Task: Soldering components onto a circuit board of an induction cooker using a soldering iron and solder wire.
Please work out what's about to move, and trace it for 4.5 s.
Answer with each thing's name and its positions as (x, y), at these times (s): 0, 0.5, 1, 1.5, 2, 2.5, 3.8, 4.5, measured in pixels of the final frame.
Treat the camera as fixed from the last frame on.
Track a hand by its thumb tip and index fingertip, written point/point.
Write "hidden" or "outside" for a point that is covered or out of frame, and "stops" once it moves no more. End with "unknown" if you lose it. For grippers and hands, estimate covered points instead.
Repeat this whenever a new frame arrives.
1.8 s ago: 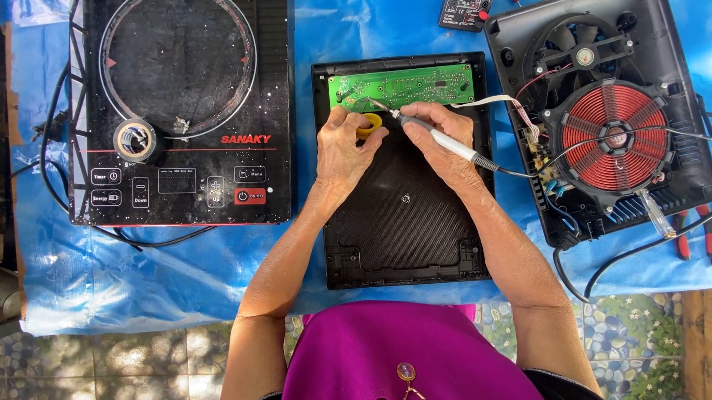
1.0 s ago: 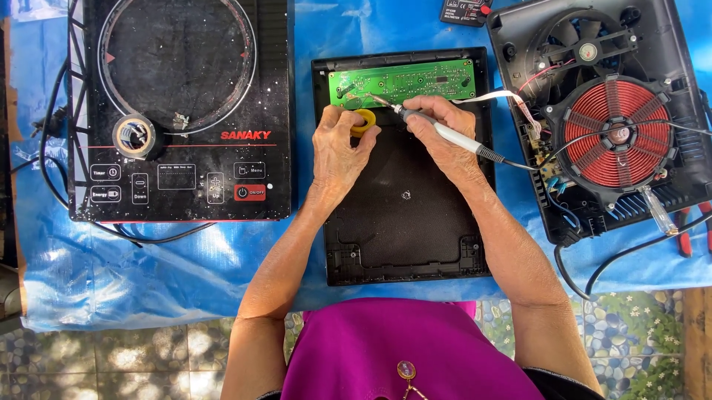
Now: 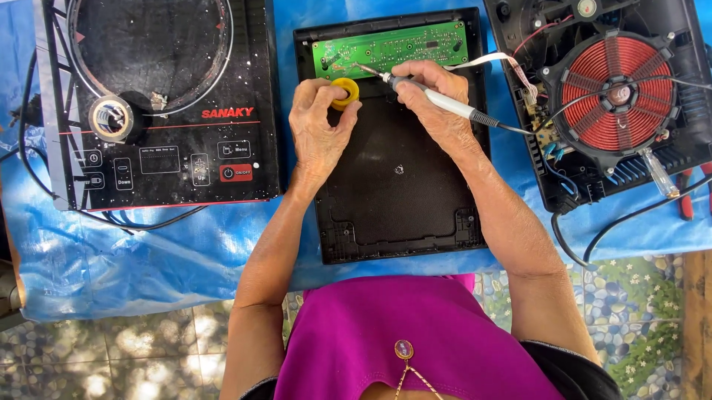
right hand: (398, 84)/(393, 73) (398, 84)/(394, 72) (399, 85)/(394, 72) (399, 85)/(394, 72) (400, 83)/(395, 71) (409, 78)/(408, 70) (407, 84)/(404, 79) (405, 85)/(402, 80)

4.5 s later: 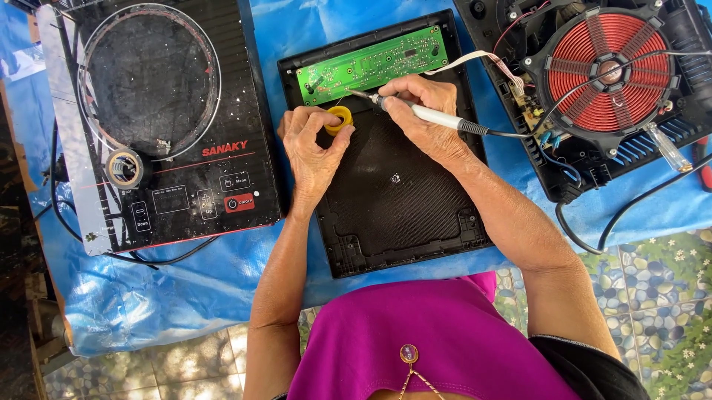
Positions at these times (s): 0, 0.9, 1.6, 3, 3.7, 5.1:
yellow solder wire spool: (338, 120) (339, 120) (340, 120) (342, 118) (334, 113) (330, 108)
left hand: (350, 125)/(336, 125) (351, 125)/(337, 124) (351, 125)/(337, 124) (352, 123)/(337, 121) (344, 121)/(333, 118) (340, 115)/(330, 112)

